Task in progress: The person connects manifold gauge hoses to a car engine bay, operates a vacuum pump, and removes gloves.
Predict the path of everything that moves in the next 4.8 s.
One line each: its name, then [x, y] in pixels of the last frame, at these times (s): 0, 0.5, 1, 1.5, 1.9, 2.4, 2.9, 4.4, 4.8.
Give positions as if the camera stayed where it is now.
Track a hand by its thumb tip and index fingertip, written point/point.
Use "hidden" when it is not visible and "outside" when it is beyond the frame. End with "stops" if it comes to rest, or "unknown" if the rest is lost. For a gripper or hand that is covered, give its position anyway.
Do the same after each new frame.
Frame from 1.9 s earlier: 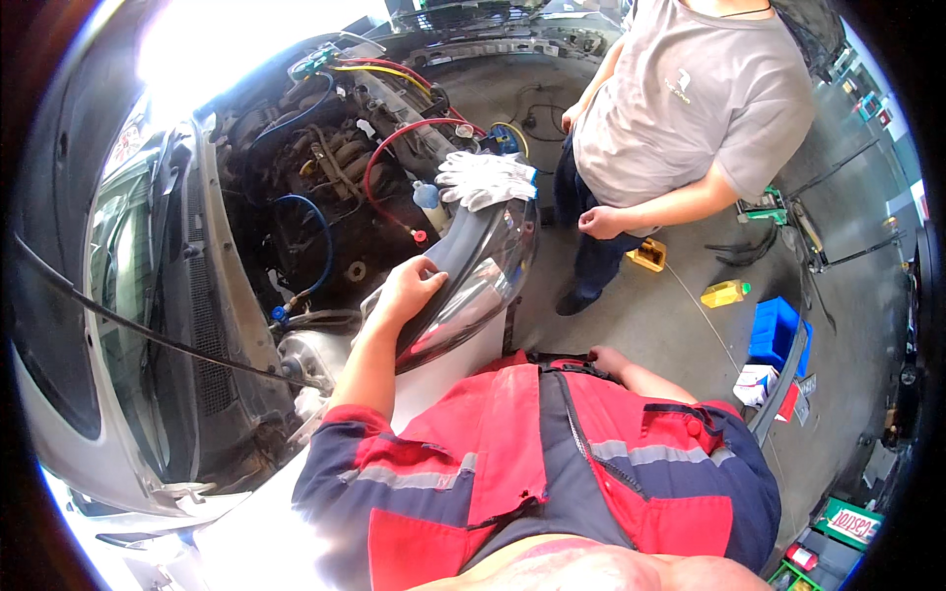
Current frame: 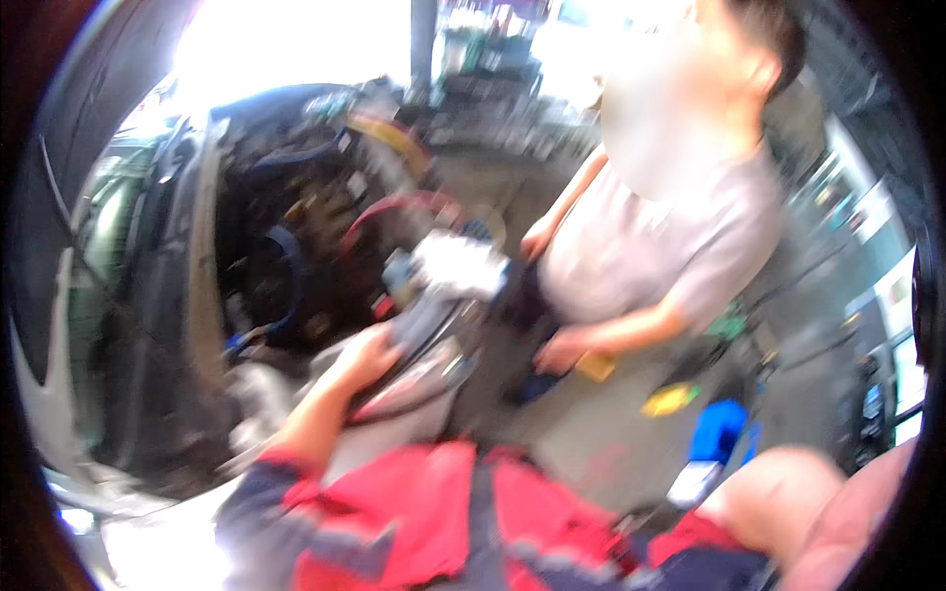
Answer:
left hand: [393, 358]/[386, 348] [393, 372]/[385, 366] stops

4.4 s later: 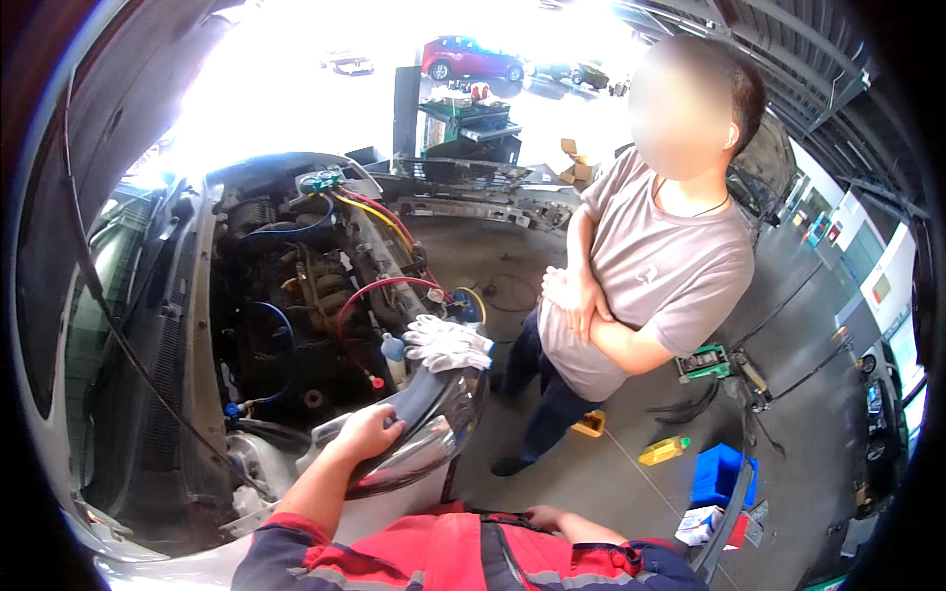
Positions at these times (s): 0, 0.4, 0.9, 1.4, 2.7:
left hand: [404, 426]/[395, 420] [404, 427]/[393, 421] [404, 426]/[393, 421] [404, 428]/[394, 421] [483, 368]/[502, 380]
right hand: [524, 528]/[522, 523] [524, 529]/[523, 525] [524, 529]/[523, 522] [522, 529]/[519, 524] [403, 504]/[386, 482]

